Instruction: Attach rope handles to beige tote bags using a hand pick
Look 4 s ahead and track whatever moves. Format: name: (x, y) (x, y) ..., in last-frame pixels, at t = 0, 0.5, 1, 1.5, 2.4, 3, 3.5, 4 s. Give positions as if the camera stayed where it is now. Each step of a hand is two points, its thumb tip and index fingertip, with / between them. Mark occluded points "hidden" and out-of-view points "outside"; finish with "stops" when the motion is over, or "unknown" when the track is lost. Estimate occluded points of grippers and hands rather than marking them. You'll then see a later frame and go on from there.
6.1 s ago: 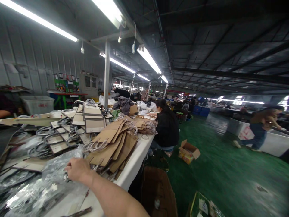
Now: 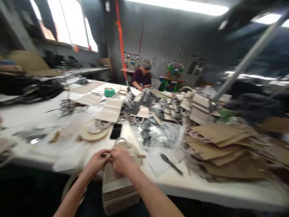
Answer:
beige tote bag: (120, 180) (117, 183) (115, 185) (115, 186) (115, 186) (113, 188) (115, 183) (114, 184)
left hand: (118, 151)/(117, 149) (105, 162)/(109, 155) (107, 161)/(108, 156) (108, 161)/(108, 156) (107, 161)/(108, 156) (108, 161)/(108, 157) (106, 163)/(109, 156) (106, 163)/(109, 156)
right hand: (108, 162)/(108, 161) (108, 156)/(103, 157) (106, 159)/(103, 159) (108, 159)/(106, 159) (109, 163)/(105, 162) (109, 163)/(105, 162) (117, 159)/(114, 161) (120, 165)/(115, 166)

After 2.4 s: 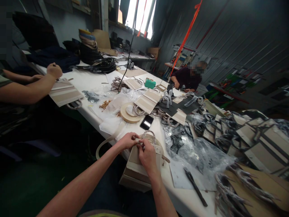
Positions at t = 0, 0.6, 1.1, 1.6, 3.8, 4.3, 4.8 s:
beige tote bag: (140, 166) (139, 167) (141, 164) (139, 164) (153, 155) (144, 165) (144, 165)
right hand: (141, 146)/(138, 143) (141, 146)/(138, 143) (149, 147)/(146, 146) (148, 152)/(143, 150) (158, 150)/(159, 152) (164, 150)/(159, 148) (161, 149)/(158, 147)

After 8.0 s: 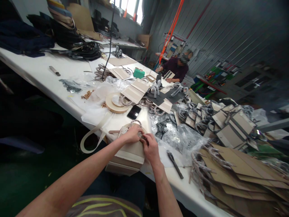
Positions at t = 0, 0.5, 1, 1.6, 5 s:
black hand pick: (175, 165) (175, 165) (175, 165) (175, 165) (160, 133)
right hand: (144, 139)/(142, 136) (144, 139)/(141, 135) (144, 140)/(141, 136) (144, 139)/(141, 135) (162, 122)/(158, 134)

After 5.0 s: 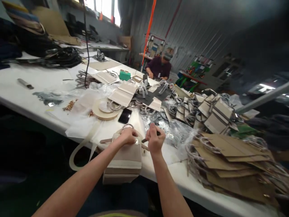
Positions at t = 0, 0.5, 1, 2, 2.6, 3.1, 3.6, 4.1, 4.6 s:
black hand pick: (151, 137) (142, 136) (144, 137) (141, 136) (140, 131) (141, 137) (141, 140) (139, 135) (180, 163)
left hand: (134, 141)/(138, 138) (135, 141)/(139, 139) (135, 141)/(138, 138) (134, 142)/(138, 140) (135, 142)/(139, 139) (133, 142)/(139, 139) (133, 142)/(138, 139) (132, 142)/(138, 139) (128, 124)/(129, 121)
right hand: (153, 124)/(152, 137) (139, 125)/(140, 137) (146, 120)/(149, 133) (140, 122)/(142, 133) (139, 115)/(142, 126) (142, 123)/(142, 135) (141, 125)/(142, 137) (139, 121)/(142, 134) (172, 142)/(174, 153)

